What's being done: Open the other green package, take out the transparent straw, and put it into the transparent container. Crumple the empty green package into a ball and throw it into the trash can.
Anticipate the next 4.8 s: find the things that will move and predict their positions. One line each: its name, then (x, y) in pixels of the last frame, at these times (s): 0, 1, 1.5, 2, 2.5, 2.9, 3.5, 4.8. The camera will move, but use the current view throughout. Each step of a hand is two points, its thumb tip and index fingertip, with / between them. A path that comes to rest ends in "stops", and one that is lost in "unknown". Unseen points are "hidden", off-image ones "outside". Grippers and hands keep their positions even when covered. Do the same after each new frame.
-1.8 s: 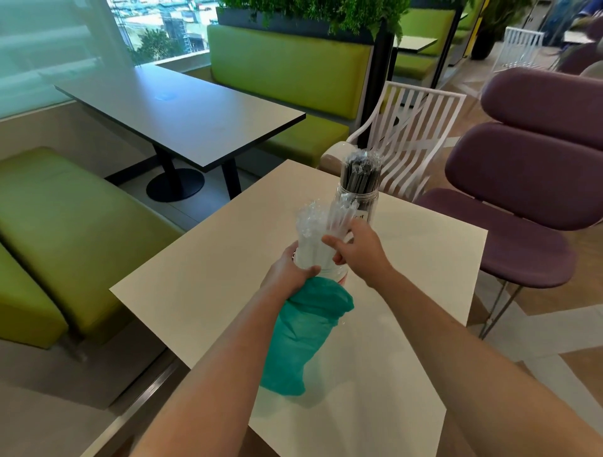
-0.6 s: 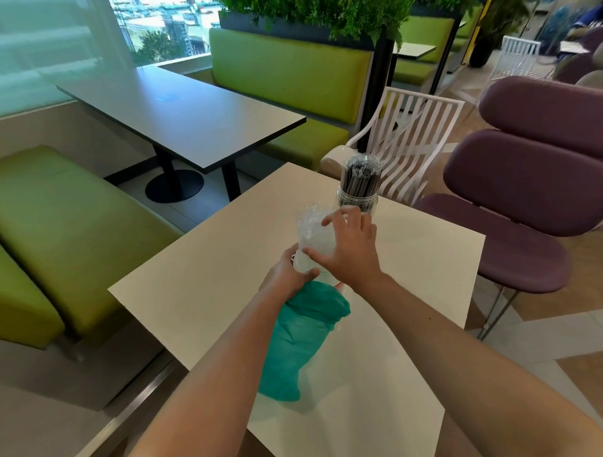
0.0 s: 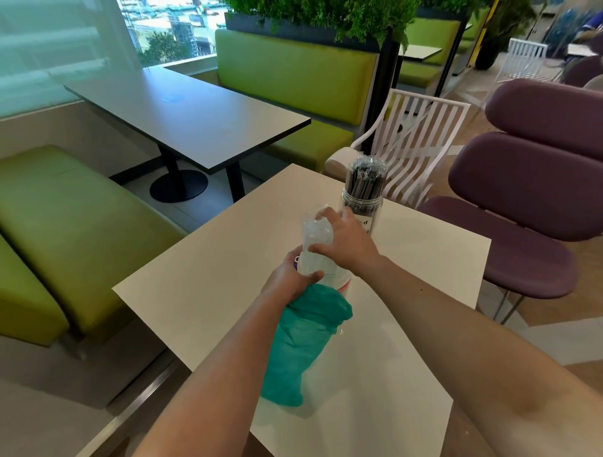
green plastic package: (301, 339) (301, 340) (302, 339) (305, 353) (308, 366) (309, 377) (305, 360) (330, 348)
left hand: (322, 269)/(299, 246) (322, 269)/(298, 245) (324, 269)/(300, 244) (319, 281)/(305, 282) (337, 318)/(320, 302) (319, 346)/(310, 337) (308, 337)/(302, 331) (302, 337)/(310, 323)
right hand: (308, 245)/(317, 215) (310, 244)/(313, 220) (323, 255)/(321, 228) (332, 294)/(343, 280) (330, 316)/(327, 307) (341, 326)/(337, 317) (357, 302)/(363, 298) (369, 321)/(356, 312)

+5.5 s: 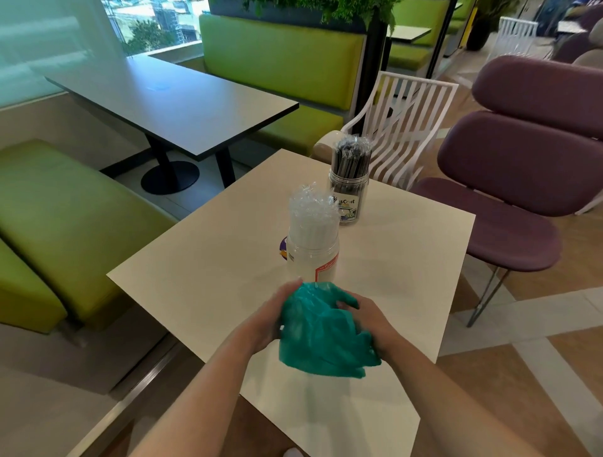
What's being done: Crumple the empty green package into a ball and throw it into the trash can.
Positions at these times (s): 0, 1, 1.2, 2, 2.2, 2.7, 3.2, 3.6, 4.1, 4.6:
green plastic package: (323, 332) (321, 324) (321, 323) (318, 306) (326, 307) (337, 303) (399, 296) (461, 278) (458, 239) (427, 191)
left hand: (306, 282)/(309, 290) (292, 314)/(305, 305) (292, 310)/(311, 295) (315, 305)/(311, 304) (320, 293)/(314, 297) (327, 294)/(321, 292) (389, 290)/(387, 286) (459, 267)/(445, 270) (446, 230)/(436, 235) (420, 184)/(409, 190)
right hand: (334, 303)/(326, 293) (341, 286)/(332, 305) (324, 327)/(322, 310) (311, 324)/(321, 294) (335, 307)/(330, 299) (347, 302)/(347, 285) (404, 298)/(410, 289) (469, 277)/(473, 271) (467, 244)/(465, 229) (434, 187)/(436, 184)

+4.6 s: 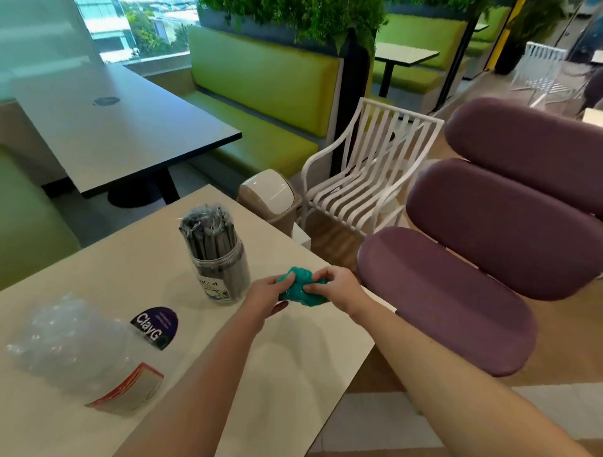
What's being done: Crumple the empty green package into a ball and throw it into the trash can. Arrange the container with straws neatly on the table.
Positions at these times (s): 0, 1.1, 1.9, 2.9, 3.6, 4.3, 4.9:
green plastic package: (301, 286) (282, 194) hidden hidden hidden hidden hidden
jar of black straws: (217, 258) (217, 258) (217, 258) (219, 254) (189, 229) (164, 207) (159, 201)
left hand: (292, 276)/(288, 276) (266, 194)/(248, 194) (264, 203)/(258, 204) (234, 264)/(197, 266) (204, 226)/(166, 225) (169, 200)/(141, 199) (165, 191)/(138, 200)
right hand: (305, 286)/(311, 280) (288, 190)/(286, 189) (277, 205)/(272, 205) (241, 236)/(241, 232) (206, 212)/(201, 209) (172, 196)/(174, 194) (168, 189)/(167, 190)

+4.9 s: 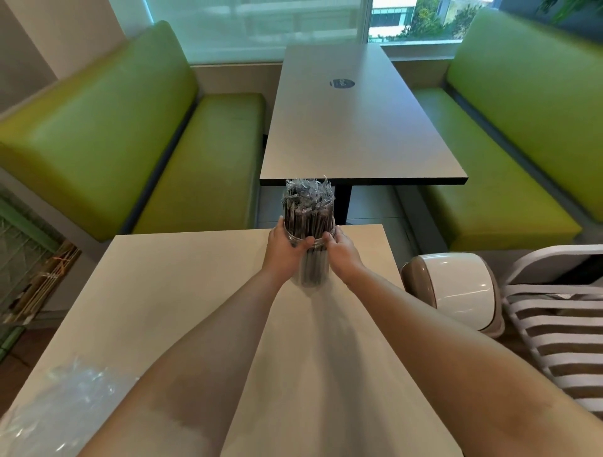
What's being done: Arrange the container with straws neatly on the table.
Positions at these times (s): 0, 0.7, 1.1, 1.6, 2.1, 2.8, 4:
clear container with red label: (71, 424) (71, 424) (71, 424) outside (101, 406) (159, 298) (193, 242)
left hand: (318, 236)/(290, 224) (259, 351)/(257, 336) outside outside (117, 434)/(66, 390) (161, 306)/(149, 265) (196, 241)/(182, 217)
right hand: (324, 233)/(325, 227) (287, 346)/(286, 342) outside (139, 442)/(167, 394) (135, 402)/(151, 399) (178, 290)/(195, 278) (210, 237)/(231, 233)

